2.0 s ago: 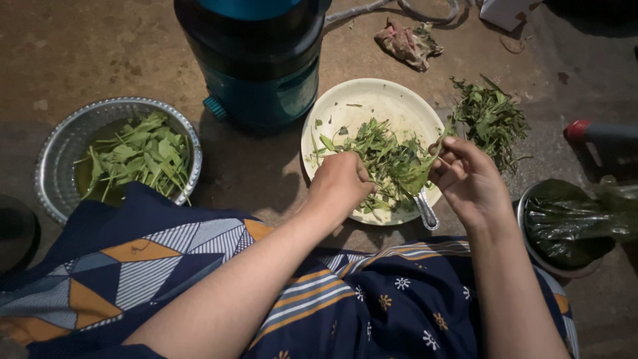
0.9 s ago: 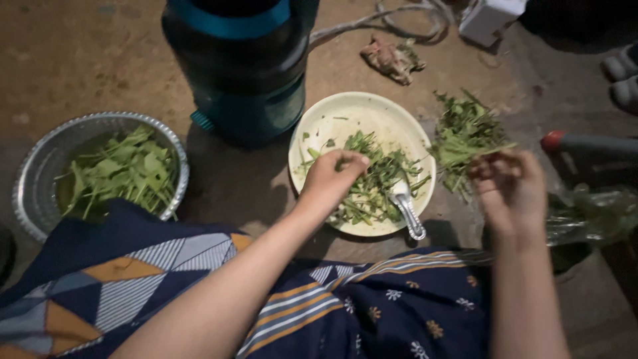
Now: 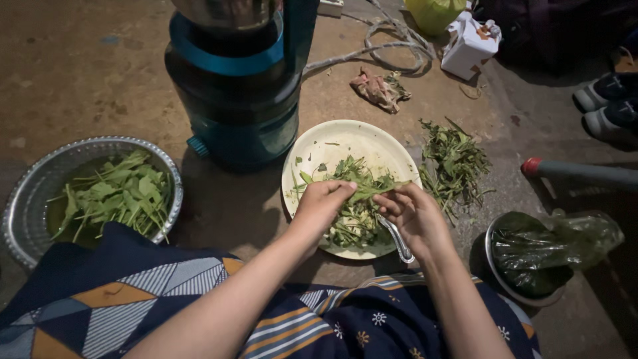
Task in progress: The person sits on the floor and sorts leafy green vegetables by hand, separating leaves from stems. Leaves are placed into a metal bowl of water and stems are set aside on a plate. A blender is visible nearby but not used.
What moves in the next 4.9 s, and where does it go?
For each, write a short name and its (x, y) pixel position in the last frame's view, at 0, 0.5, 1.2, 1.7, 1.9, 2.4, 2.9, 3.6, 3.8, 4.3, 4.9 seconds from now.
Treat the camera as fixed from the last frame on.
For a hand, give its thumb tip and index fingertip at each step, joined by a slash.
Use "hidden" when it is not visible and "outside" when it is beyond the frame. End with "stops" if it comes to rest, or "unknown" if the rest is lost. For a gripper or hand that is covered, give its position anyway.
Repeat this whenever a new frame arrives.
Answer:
metal spoon: (393, 230) (393, 230) (393, 230) (393, 230) (393, 230) (394, 225) (409, 187) (411, 181) (425, 170) (390, 191) (422, 168)
left hand: (353, 184)/(359, 196) (346, 185)/(356, 191) (340, 185)/(351, 187) (332, 180)/(333, 181) (323, 172)/(324, 174) (315, 168)/(314, 170) (320, 166)/(316, 167) stops
right hand: (404, 188)/(395, 190) (407, 186)/(399, 190) (490, 188)/(485, 192) (377, 208)/(385, 200) (372, 221)/(377, 212) (395, 243)/(406, 223) (424, 213)/(428, 203) (425, 202)/(430, 193) (433, 196)/(434, 188) (410, 206)/(404, 190) (435, 179)/(437, 173)

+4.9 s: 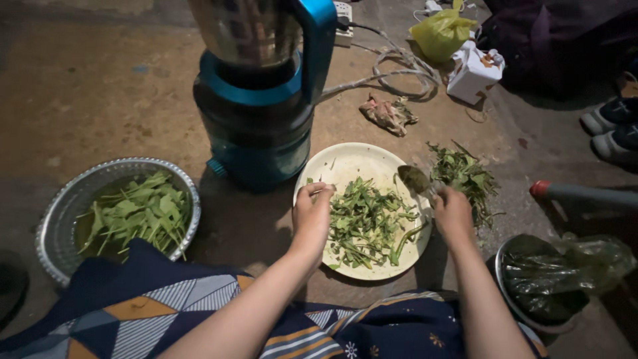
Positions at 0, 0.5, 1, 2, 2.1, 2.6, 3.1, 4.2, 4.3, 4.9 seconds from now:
metal spoon: (424, 186) (416, 200) (405, 196) stops
heap of unsorted greens: (366, 222) (366, 222) (358, 219) (356, 225) (358, 226) (353, 226) (353, 227) (360, 236) stops
left hand: (328, 187)/(324, 187) (322, 187)/(319, 186) (322, 186)/(320, 186) (325, 188)/(322, 189) (325, 186)/(321, 186) (326, 187)/(322, 186) (326, 187)/(322, 186) (364, 207)/(362, 210) (361, 207)/(361, 210) (357, 206)/(356, 208)
right hand: (437, 196)/(440, 190) (423, 204)/(428, 190) (357, 242)/(357, 237) (371, 222)/(361, 204) (375, 207)/(372, 196) (360, 226)/(345, 212) (360, 214)/(348, 197) (384, 203)/(382, 192) (385, 203)/(383, 190) (380, 208)/(376, 200)

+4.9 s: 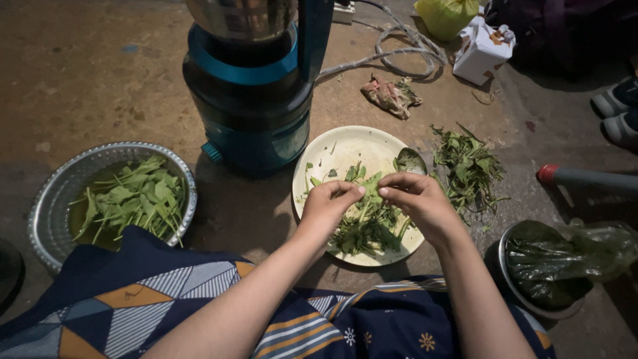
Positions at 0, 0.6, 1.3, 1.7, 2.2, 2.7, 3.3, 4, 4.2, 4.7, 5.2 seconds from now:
heap of unsorted greens: (364, 222) (364, 222) (364, 222) (364, 222) (364, 222) (362, 206) (359, 215) stops
broad green leaf: (371, 187) (364, 186) (366, 186) (367, 185) (347, 181) (318, 173) (325, 185) (331, 176) hidden hidden hidden
left hand: (362, 191)/(360, 193) (356, 186)/(361, 189) (356, 188)/(355, 188) (357, 187)/(353, 185) (343, 172)/(344, 184) (324, 169)/(326, 170) (310, 163)/(327, 174) (331, 151)/(343, 166) (322, 157)/(314, 169) (160, 167)/(122, 165) (331, 215)/(316, 198)
right hand: (385, 193)/(381, 185) (373, 192)/(365, 195) (383, 187)/(375, 186) (383, 188)/(375, 186) (377, 195)/(365, 185) (344, 220)/(345, 211) (372, 180)/(372, 179) (365, 185)/(367, 191) (380, 181)/(381, 187) (381, 183)/(383, 187) (389, 195)/(388, 187)

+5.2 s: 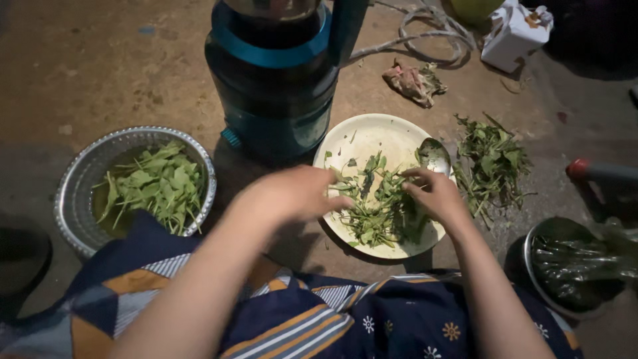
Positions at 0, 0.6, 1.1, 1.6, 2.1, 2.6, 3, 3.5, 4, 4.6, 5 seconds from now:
heap of unsorted greens: (379, 204) (379, 204) (379, 204) (373, 209) (372, 216) stops
small green leaf with stalk: hidden hidden hidden hidden (376, 181) (364, 184) (364, 185) (364, 192) (365, 187) (365, 184) (370, 180)
left hand: (350, 206)/(334, 188) (335, 200)/(325, 184) (337, 200)/(326, 184) (337, 198)/(326, 182) (353, 189)/(341, 179) (356, 187)/(358, 180) (357, 189)/(354, 179) (354, 182)/(359, 178) (359, 186)/(359, 182) (358, 192)/(354, 180) (367, 172)/(359, 189)
right hand: (408, 189)/(407, 180) (396, 195)/(398, 189) (391, 195)/(396, 190) (394, 206)/(398, 200) (386, 189)/(392, 175) (369, 199)/(374, 180) (370, 195)/(374, 181) (375, 189)/(375, 179) (369, 201)/(369, 181) (375, 189)/(375, 182) (375, 193)/(379, 190)

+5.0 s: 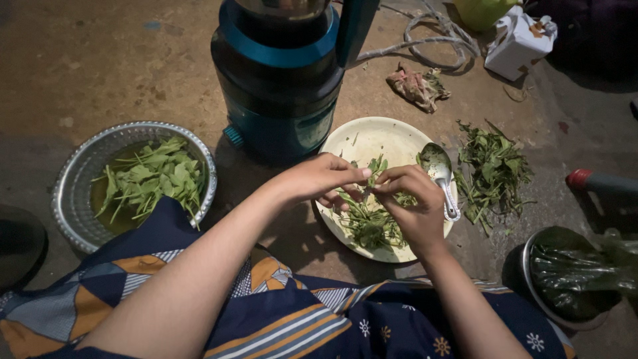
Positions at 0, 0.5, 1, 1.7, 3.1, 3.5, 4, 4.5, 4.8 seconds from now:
heap of unsorted greens: (372, 217) (372, 217) (372, 217) (372, 217) (372, 217) (372, 217) (379, 207) (380, 202) (368, 217)
small green leaf with stalk: (371, 181) (365, 176) (365, 175) (362, 178) (339, 178) hidden hidden hidden hidden
left hand: (367, 173)/(359, 189) (357, 178)/(355, 176) (356, 174)/(352, 173) (356, 179)/(352, 178) (337, 196)/(334, 171) (173, 156)/(162, 138) (222, 179)/(220, 152) (318, 195)/(311, 185) (320, 196)/(314, 185)
right hand: (376, 194)/(379, 191) (375, 196)/(373, 184) (381, 189)/(378, 177) (361, 192)/(370, 179) (375, 189)/(365, 183) (393, 181)/(387, 178) (355, 195)/(356, 173) (339, 198)/(335, 180) (359, 181)/(357, 169)

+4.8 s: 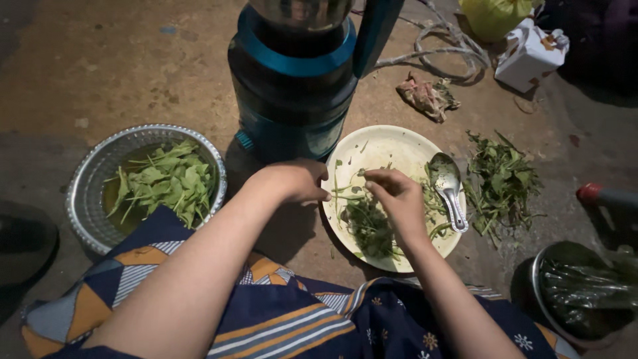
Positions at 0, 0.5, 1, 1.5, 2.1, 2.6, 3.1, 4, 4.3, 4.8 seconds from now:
small narrow green leaf: (365, 177) (365, 181) (357, 183) (356, 180) (353, 187) (352, 181) (353, 177) stops
left hand: (327, 199)/(322, 189) (363, 185)/(353, 185) (353, 173)/(349, 176) (350, 167)/(348, 167) (353, 176)/(352, 174) (348, 175)/(351, 164) (354, 182)/(352, 169) (355, 189)/(357, 167) (352, 189)/(359, 165) (347, 181)/(356, 160)

